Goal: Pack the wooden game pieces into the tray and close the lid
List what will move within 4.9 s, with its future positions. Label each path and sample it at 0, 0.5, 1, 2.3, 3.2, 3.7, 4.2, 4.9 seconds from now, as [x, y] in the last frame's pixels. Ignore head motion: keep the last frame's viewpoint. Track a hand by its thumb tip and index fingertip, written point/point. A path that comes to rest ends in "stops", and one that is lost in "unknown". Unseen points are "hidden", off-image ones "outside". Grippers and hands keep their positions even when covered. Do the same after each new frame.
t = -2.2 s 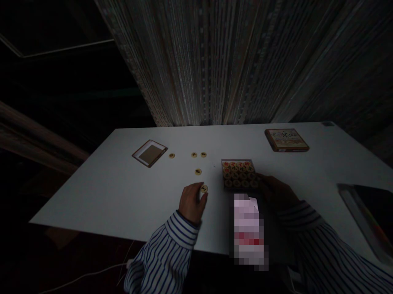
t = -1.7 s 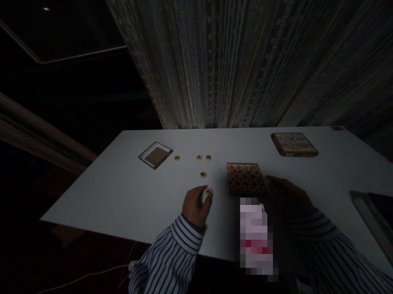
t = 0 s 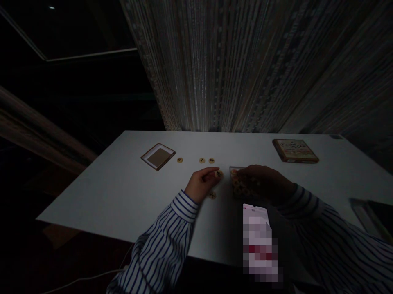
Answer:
round wooden game piece: [219, 173] [236, 173] [234, 169] hidden hidden hidden hidden hidden
left hand: [220, 179]/[220, 170] [236, 179]/[235, 172] [233, 174]/[233, 168] [226, 175]/[227, 171] [231, 178]/[232, 174] [226, 176]/[227, 172] [213, 186]/[214, 183] [214, 199]/[218, 187]
right hand: [244, 180]/[235, 175] [244, 180]/[233, 172] [240, 175]/[234, 170] [238, 177]/[236, 176] [248, 177]/[244, 177] [254, 177]/[247, 172] [273, 186]/[266, 180] [272, 186]/[266, 180]

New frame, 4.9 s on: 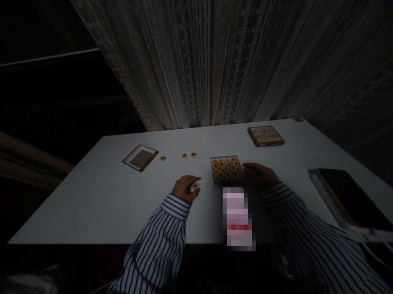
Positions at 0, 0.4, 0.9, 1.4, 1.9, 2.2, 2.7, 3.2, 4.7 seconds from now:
round wooden game piece: [193, 154] [193, 154] [193, 154] [194, 154] [201, 150] [208, 149] [212, 154] [211, 154] hidden
left hand: [198, 190]/[200, 178] [198, 187]/[199, 178] [189, 163]/[188, 156] [195, 157]/[195, 154] [203, 154]/[201, 148] [210, 154]/[207, 148] [210, 154]/[210, 153] [210, 154]/[210, 154] [201, 159]/[201, 159]
right hand: [247, 169]/[243, 165] [247, 169]/[243, 165] [227, 155]/[223, 154] [209, 153]/[206, 152] [211, 150]/[208, 149] [210, 149]/[209, 149] [214, 152]/[209, 153] [213, 158]/[209, 151] [218, 160]/[215, 160]

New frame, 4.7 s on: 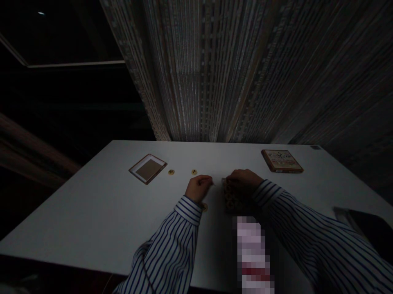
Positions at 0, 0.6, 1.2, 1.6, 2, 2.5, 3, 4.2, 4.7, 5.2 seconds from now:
round wooden game piece: [204, 206] [204, 206] [204, 206] [203, 208] [214, 203] [233, 200] hidden hidden hidden hidden
left hand: [212, 180]/[213, 180] [210, 179]/[211, 179] [203, 203]/[200, 195] [206, 213]/[205, 202] [218, 210]/[216, 200] [239, 210]/[235, 200] [236, 197]/[237, 197] [219, 185]/[220, 184] stops
right hand: [231, 182]/[226, 181] [232, 181]/[228, 179] [242, 185]/[235, 182] [237, 196]/[232, 194] [242, 200]/[235, 197] [242, 204]/[238, 202] [242, 197]/[236, 194] [237, 184]/[234, 179] stops

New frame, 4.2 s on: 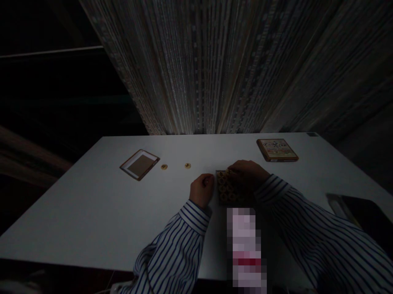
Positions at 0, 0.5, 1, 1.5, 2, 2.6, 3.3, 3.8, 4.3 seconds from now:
left hand: [212, 178]/[213, 177] [213, 178]/[214, 178] [213, 178]/[214, 178] [213, 178]/[215, 178] [213, 179]/[215, 179] [218, 185]/[219, 181] [216, 187]/[219, 181] stops
right hand: [231, 175]/[228, 171] [230, 175]/[227, 173] [232, 175]/[227, 173] [232, 176]/[226, 174] [230, 175]/[226, 173] [252, 183]/[247, 177] [250, 187]/[244, 181] stops

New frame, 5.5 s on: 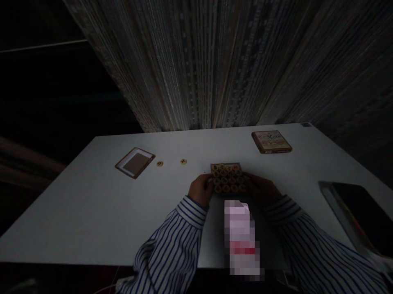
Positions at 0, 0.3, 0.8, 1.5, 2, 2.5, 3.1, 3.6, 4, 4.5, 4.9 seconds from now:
round wooden game piece: [183, 161] [183, 161] [183, 161] [183, 163] [186, 160] [218, 168] [225, 166] [226, 164] hidden hidden hidden
left hand: [211, 182]/[213, 175] [211, 182]/[213, 176] [208, 178]/[210, 178] [185, 164]/[181, 159] [188, 163]/[187, 157] [217, 174]/[217, 163] [223, 169]/[222, 164] [220, 163]/[221, 161] [210, 166]/[211, 165] stops
right hand: [245, 180]/[239, 172] [245, 180]/[240, 172] [251, 175]/[246, 174] [221, 163]/[218, 164] [223, 164]/[219, 163] [222, 167]/[221, 165] [229, 170]/[224, 162] [229, 167]/[224, 161] [233, 168]/[229, 164] stops

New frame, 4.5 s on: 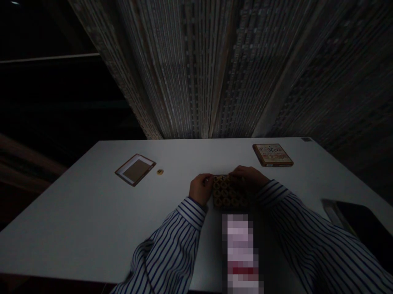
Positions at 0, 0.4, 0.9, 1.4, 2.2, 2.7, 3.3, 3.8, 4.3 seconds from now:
left hand: [212, 178]/[213, 177] [211, 178]/[213, 177] [211, 179]/[213, 177] [211, 178]/[213, 177] [211, 179]/[212, 177] [211, 179]/[212, 177] [211, 179]/[212, 177] [214, 199]/[213, 191] [215, 203]/[218, 193]
right hand: [232, 180]/[228, 177] [233, 180]/[228, 178] [234, 180]/[227, 176] [234, 181]/[228, 177] [237, 184]/[232, 180] [236, 187]/[232, 184] [242, 187]/[236, 181] [250, 195]/[243, 189] [247, 197]/[238, 192]

